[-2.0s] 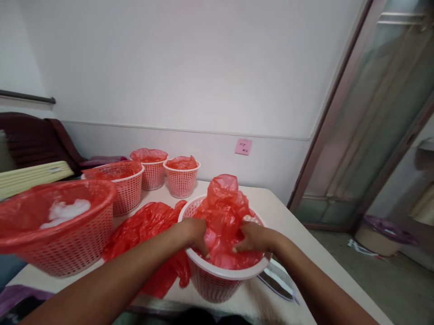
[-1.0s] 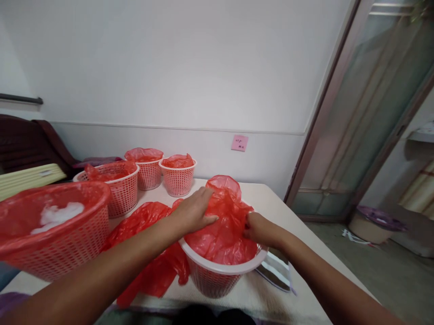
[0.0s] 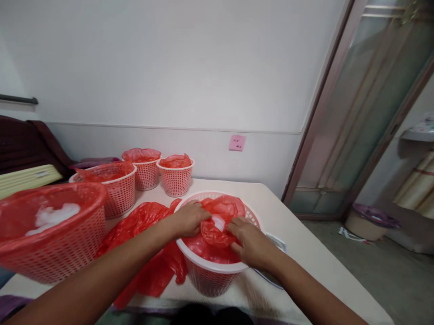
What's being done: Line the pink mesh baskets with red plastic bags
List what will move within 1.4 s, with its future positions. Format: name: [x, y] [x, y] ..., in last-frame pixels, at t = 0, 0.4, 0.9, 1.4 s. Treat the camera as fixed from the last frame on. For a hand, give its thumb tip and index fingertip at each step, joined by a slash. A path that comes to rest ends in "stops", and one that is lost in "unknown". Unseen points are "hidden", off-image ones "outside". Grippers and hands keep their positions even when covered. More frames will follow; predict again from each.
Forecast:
red plastic liner bag: [218, 230] [210, 234] [214, 232] [218, 235]
left hand: [201, 225]/[208, 225] [189, 216]/[187, 223] [213, 236]/[203, 225] [208, 229]/[200, 226]
right hand: [234, 243]/[231, 242] [235, 240]/[235, 240] [226, 232]/[228, 240] [242, 238]/[237, 233]

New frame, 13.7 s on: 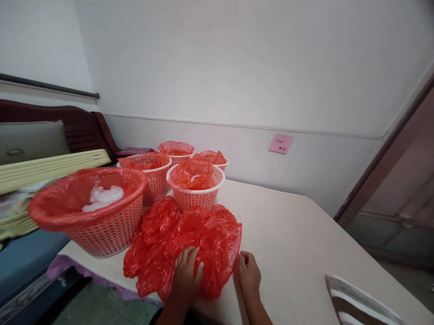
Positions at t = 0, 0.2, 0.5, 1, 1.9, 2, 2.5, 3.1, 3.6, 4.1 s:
pile of red plastic bags: [188, 246] [189, 246] [188, 251] [189, 250] [192, 236] [191, 236] [193, 240] [189, 243] [192, 241] [191, 248]
left hand: [197, 262]/[198, 248] [200, 266]/[208, 256] [212, 278]/[221, 279] [221, 285]/[221, 268] [178, 239]/[174, 228] [179, 239]/[174, 228] [186, 247]/[184, 230] [217, 236]/[214, 223] [220, 237]/[219, 237] [211, 291]/[213, 314]
right hand: [242, 254]/[239, 254] [240, 256]/[237, 260] [242, 257]/[241, 266] [241, 271]/[239, 278] [217, 246]/[216, 235] [217, 244]/[217, 234] [231, 240]/[232, 233] [221, 244]/[221, 238] [228, 244]/[228, 240] [247, 263]/[246, 275]

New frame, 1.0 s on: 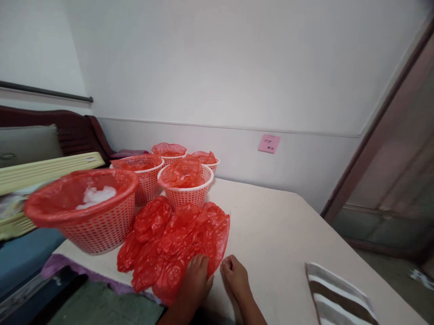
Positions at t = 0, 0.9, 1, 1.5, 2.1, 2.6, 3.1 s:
pile of red plastic bags: [178, 244] [182, 232] [181, 232] [182, 235] [179, 238] [180, 236] [179, 241]
left hand: [208, 275]/[209, 260] [170, 236]/[166, 225] [170, 236]/[166, 225] [175, 242]/[173, 226] [206, 232]/[205, 220] [206, 230]/[206, 232] [196, 278]/[197, 298]
right hand: [226, 261]/[224, 267] [206, 241]/[206, 231] [206, 239]/[207, 230] [218, 235]/[220, 229] [210, 239]/[211, 233] [216, 238]/[216, 235] [230, 253]/[230, 264]

